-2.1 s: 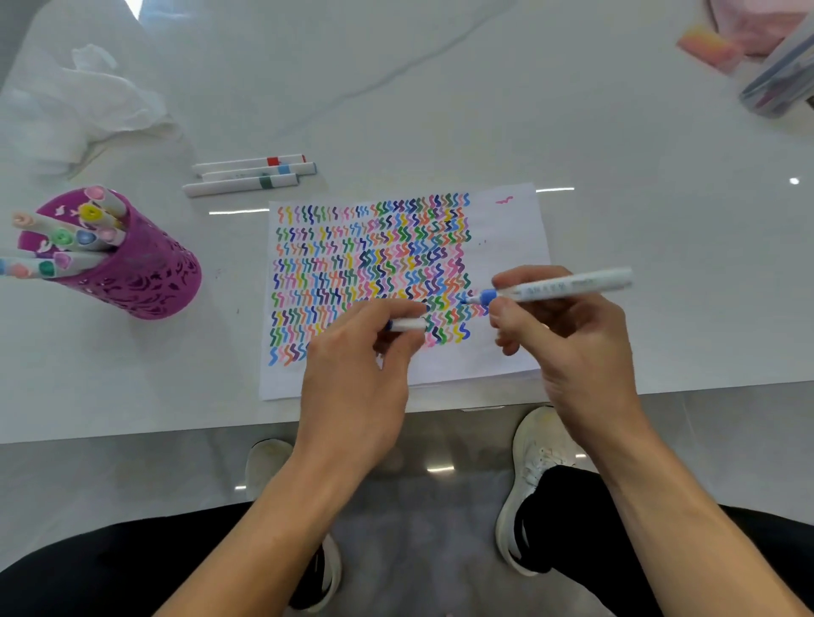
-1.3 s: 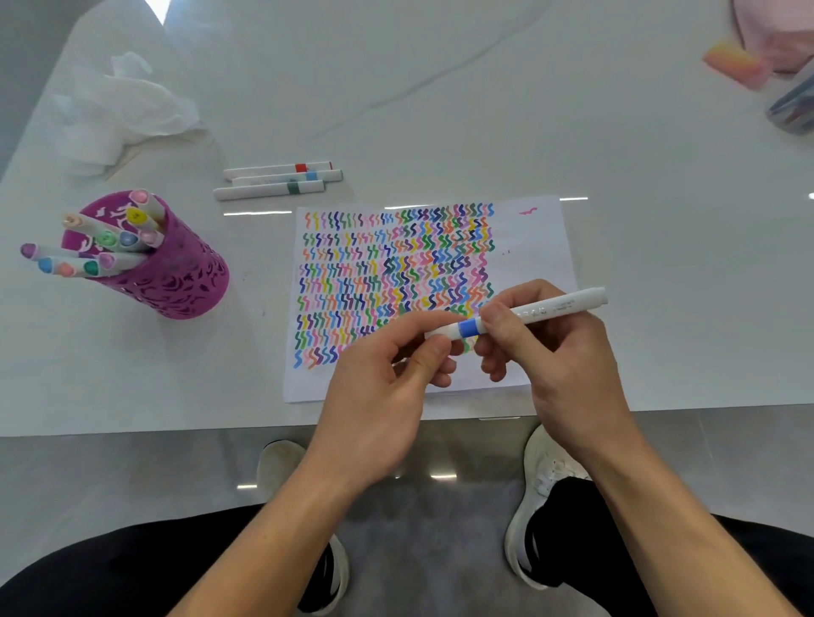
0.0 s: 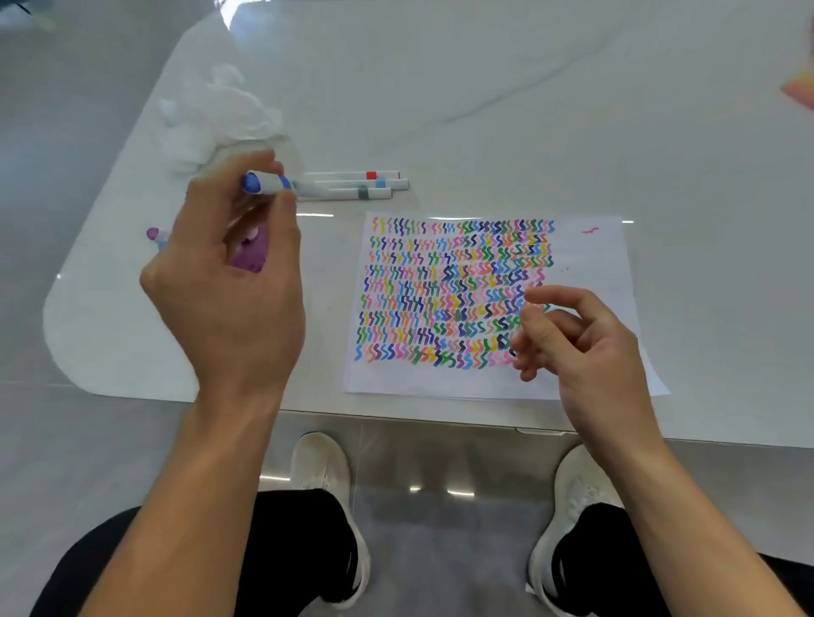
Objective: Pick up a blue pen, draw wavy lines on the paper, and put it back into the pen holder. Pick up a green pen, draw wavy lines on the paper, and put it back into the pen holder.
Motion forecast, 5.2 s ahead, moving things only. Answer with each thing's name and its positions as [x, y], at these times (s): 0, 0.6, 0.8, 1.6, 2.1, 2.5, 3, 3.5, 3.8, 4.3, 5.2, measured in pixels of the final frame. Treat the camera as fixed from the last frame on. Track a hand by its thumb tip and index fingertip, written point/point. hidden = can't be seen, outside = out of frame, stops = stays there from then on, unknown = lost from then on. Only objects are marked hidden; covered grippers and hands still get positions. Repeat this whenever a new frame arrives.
white marker with dark blue band: [272, 184] [232, 199] [236, 201] [252, 210] stops
white marker with green band: [343, 193] [343, 193] [343, 193] [343, 193] [343, 193] [346, 200] [336, 221] [414, 207] [496, 291] [551, 320] [556, 351]
white cap with dark blue end: [257, 183] [223, 190] [228, 193] [248, 205] stops
white cap with green end: [380, 193] [380, 193] [380, 193] [380, 193] [380, 193] [379, 202] [355, 224] [442, 190] [530, 272] [542, 283] [512, 333]
left hand: [271, 192]/[260, 162] [225, 194]/[206, 124] [238, 212]/[233, 165] [371, 244]/[388, 213] [364, 220]/[356, 186] [351, 212]/[351, 192] [344, 220]/[347, 208] [407, 205]/[415, 189] [499, 292]/[507, 276] [535, 324]/[549, 296] [516, 328]/[528, 327]
right hand: [527, 309]/[524, 298] [518, 315]/[515, 300] [518, 313]/[513, 300] [544, 309]/[539, 297] [530, 302]/[527, 288] [534, 302]/[533, 286] [539, 305]/[531, 298] [543, 307]/[534, 299] [525, 306]/[527, 288] [552, 320]/[555, 309] [528, 339]/[526, 323]

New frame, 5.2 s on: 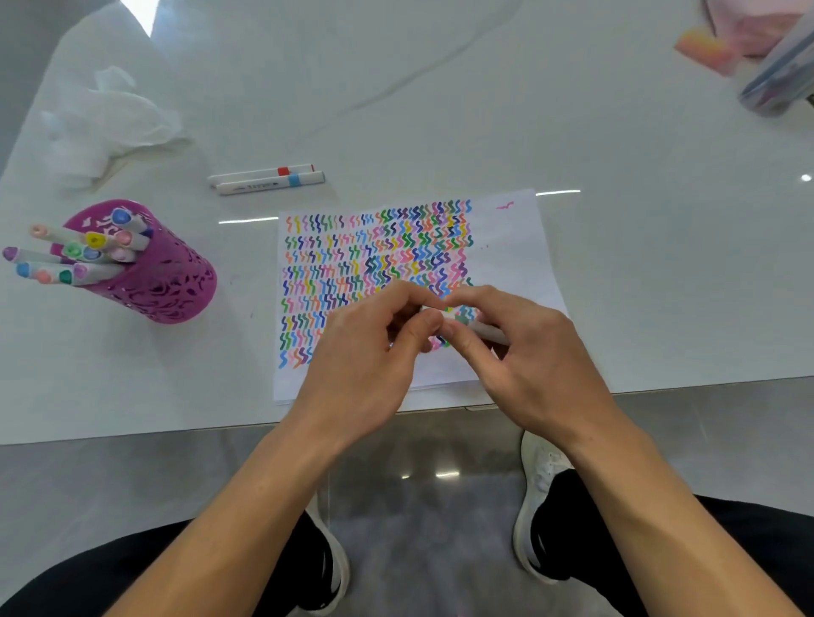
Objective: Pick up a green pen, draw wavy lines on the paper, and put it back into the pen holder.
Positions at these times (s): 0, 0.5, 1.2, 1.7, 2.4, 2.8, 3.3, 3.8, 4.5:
white marker with green band: [473, 328] [480, 332] [512, 290] [547, 319] [539, 340] [534, 342] [539, 346] [540, 334] [537, 264]
white cap with green end: [432, 315] [443, 319] [401, 292] [444, 323] [446, 340] [445, 341] [445, 341] [447, 341] [418, 291]
left hand: [432, 310]/[443, 307] [429, 313]/[446, 315] [419, 284]/[421, 290] [455, 322]/[452, 316] [454, 345]/[449, 332] [456, 345]/[448, 332] [455, 344]/[443, 340] [453, 345]/[444, 340] [401, 290]/[424, 287]
right hand: [444, 320]/[444, 304] [450, 321]/[482, 349] [512, 293]/[500, 272] [499, 294]/[507, 299] [495, 325]/[518, 333] [488, 325]/[512, 335] [494, 335]/[518, 341] [497, 319]/[508, 315] [509, 254]/[505, 265]

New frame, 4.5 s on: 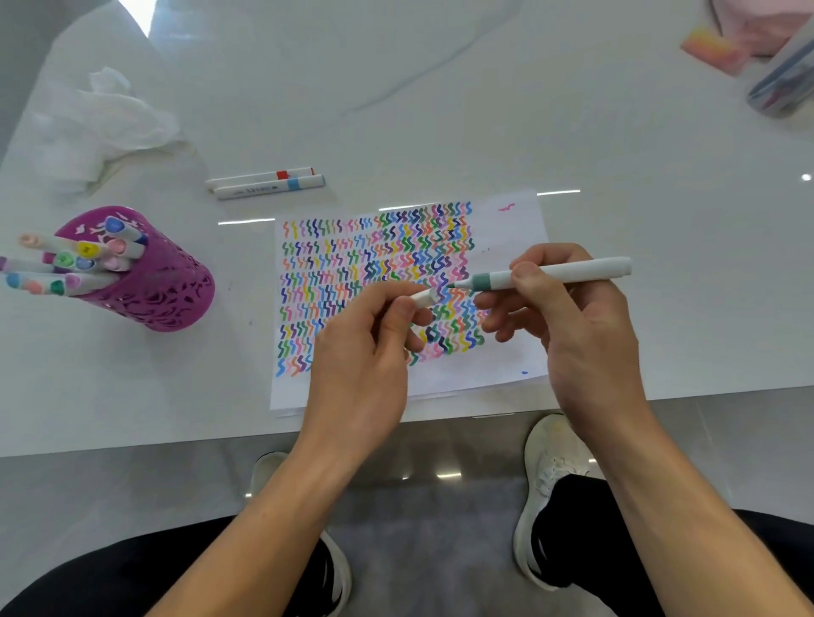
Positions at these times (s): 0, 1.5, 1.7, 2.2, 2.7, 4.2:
white marker with green band: [547, 274] [496, 293] [480, 290] [423, 272] [195, 218] hidden
white cap with green end: [422, 299] [422, 316] [398, 307] [364, 293] [160, 195] hidden
left hand: [405, 299]/[428, 295] [410, 303]/[430, 321] [413, 291]/[423, 304] [399, 284]/[390, 279] [195, 218]/[150, 169] [187, 239]/[167, 182]
right hand: [517, 262]/[513, 273] [466, 284]/[464, 301] [459, 283]/[452, 292] [476, 276]/[467, 282] [467, 279]/[471, 306] [464, 284]/[459, 298]

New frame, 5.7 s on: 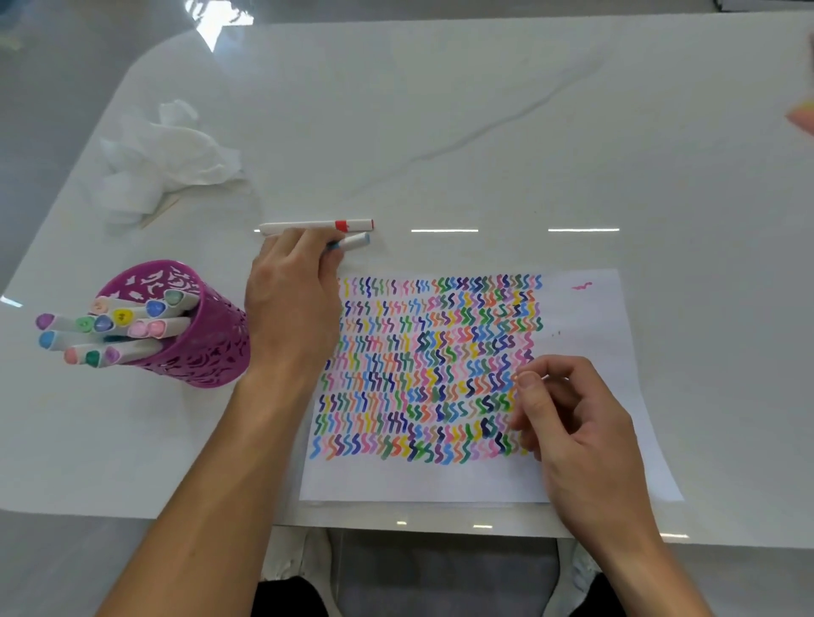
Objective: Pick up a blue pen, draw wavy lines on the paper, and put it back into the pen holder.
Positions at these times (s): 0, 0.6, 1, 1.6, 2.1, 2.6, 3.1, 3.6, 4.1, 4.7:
white marker with light blue band: [324, 247] [451, 354] [518, 466] [587, 504] [605, 469] [602, 460] [592, 468] [605, 476] [641, 472] [724, 513]
white cap with light blue end: [356, 240] [482, 331] [502, 382] [509, 440] [532, 428] [535, 418] [532, 428] [523, 423] [504, 412] [518, 454]
left hand: [333, 246]/[337, 232] [456, 342]/[465, 323] [513, 416]/[539, 321] [522, 444]/[531, 434] [541, 420]/[548, 427] [523, 408]/[550, 417] [516, 414]/[543, 428] [512, 411]/[534, 418] [514, 408]/[523, 407] [537, 452]/[530, 441]
right hand: [527, 382]/[517, 380] [646, 373]/[636, 385] [656, 405]/[656, 421] [530, 468]/[538, 452] [541, 445]/[554, 440] [547, 438]/[590, 465] [541, 446]/[598, 477] [542, 443]/[631, 500] [586, 428]/[610, 405] [617, 439]/[612, 454]

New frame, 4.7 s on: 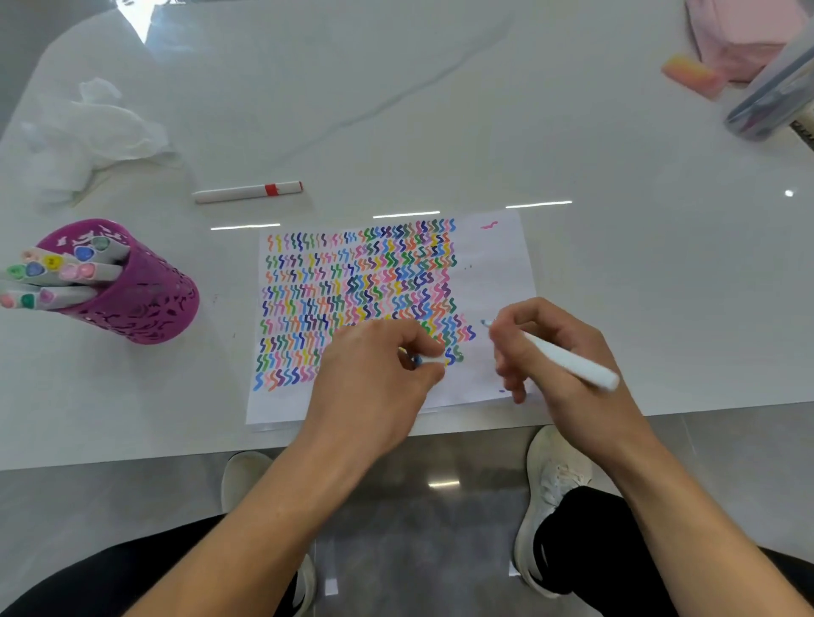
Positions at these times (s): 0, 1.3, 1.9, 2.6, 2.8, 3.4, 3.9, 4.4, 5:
white marker with light blue band: [557, 356] [526, 360] [531, 362] [542, 346] [545, 310] [503, 287] [475, 297] [460, 312] [240, 217]
white cap with light blue end: [430, 360] [425, 368] [424, 370] [422, 366] [412, 324] [403, 309] [396, 314] [382, 327] [192, 204]
left hand: [446, 357]/[441, 349] [438, 361]/[438, 349] [436, 359]/[435, 351] [431, 358]/[432, 353] [413, 326]/[424, 320] [395, 313]/[412, 304] [393, 313]/[410, 304] [383, 325]/[400, 319] [191, 198]/[180, 189]
right hand: [494, 325]/[495, 341] [474, 334]/[502, 347] [477, 343]/[506, 353] [478, 327]/[493, 318] [472, 319]/[474, 306] [451, 282]/[451, 285] [436, 285]/[442, 306] [420, 301]/[421, 324] [448, 282]/[442, 281]

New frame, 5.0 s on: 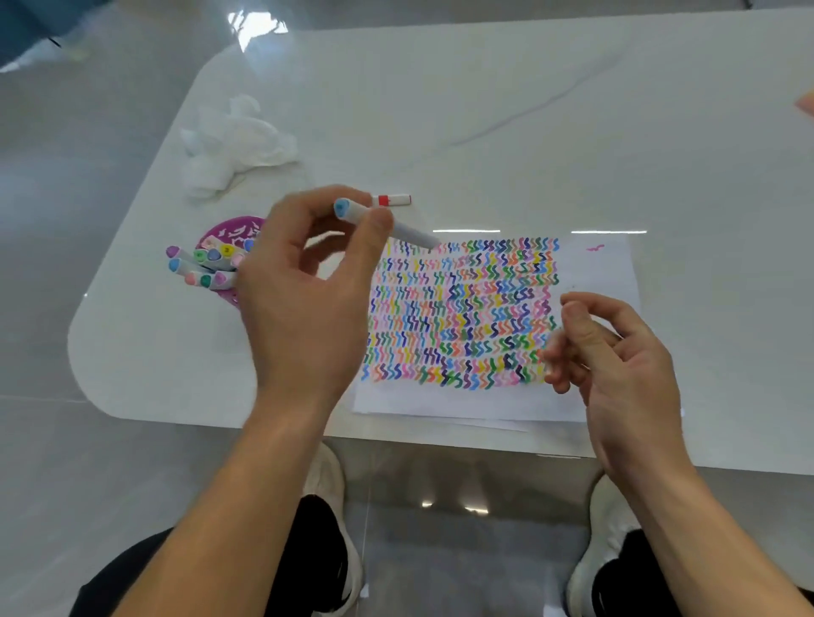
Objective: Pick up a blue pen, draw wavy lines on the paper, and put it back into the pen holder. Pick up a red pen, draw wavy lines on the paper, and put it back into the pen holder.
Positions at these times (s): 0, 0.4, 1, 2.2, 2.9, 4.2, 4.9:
white marker with light blue band: [387, 225] [251, 204] hidden [272, 246] stops
white marker with red band: [374, 200] [374, 200] [374, 200] [374, 200] [371, 220] [559, 378] [587, 375]
white cap with light blue end: [351, 211] [233, 181] hidden [275, 239] stops
left hand: [367, 207]/[355, 199] [222, 194]/[204, 115] [262, 227]/[261, 200] [388, 227]/[395, 204] [376, 217]/[379, 210] [527, 330]/[531, 338] [536, 360]/[558, 362]
right hand: [575, 305]/[563, 302] [563, 309]/[549, 303] [557, 311]/[540, 304] [596, 309]/[580, 309] [573, 309]/[559, 308] [544, 335]/[530, 333] [550, 375]/[569, 385]

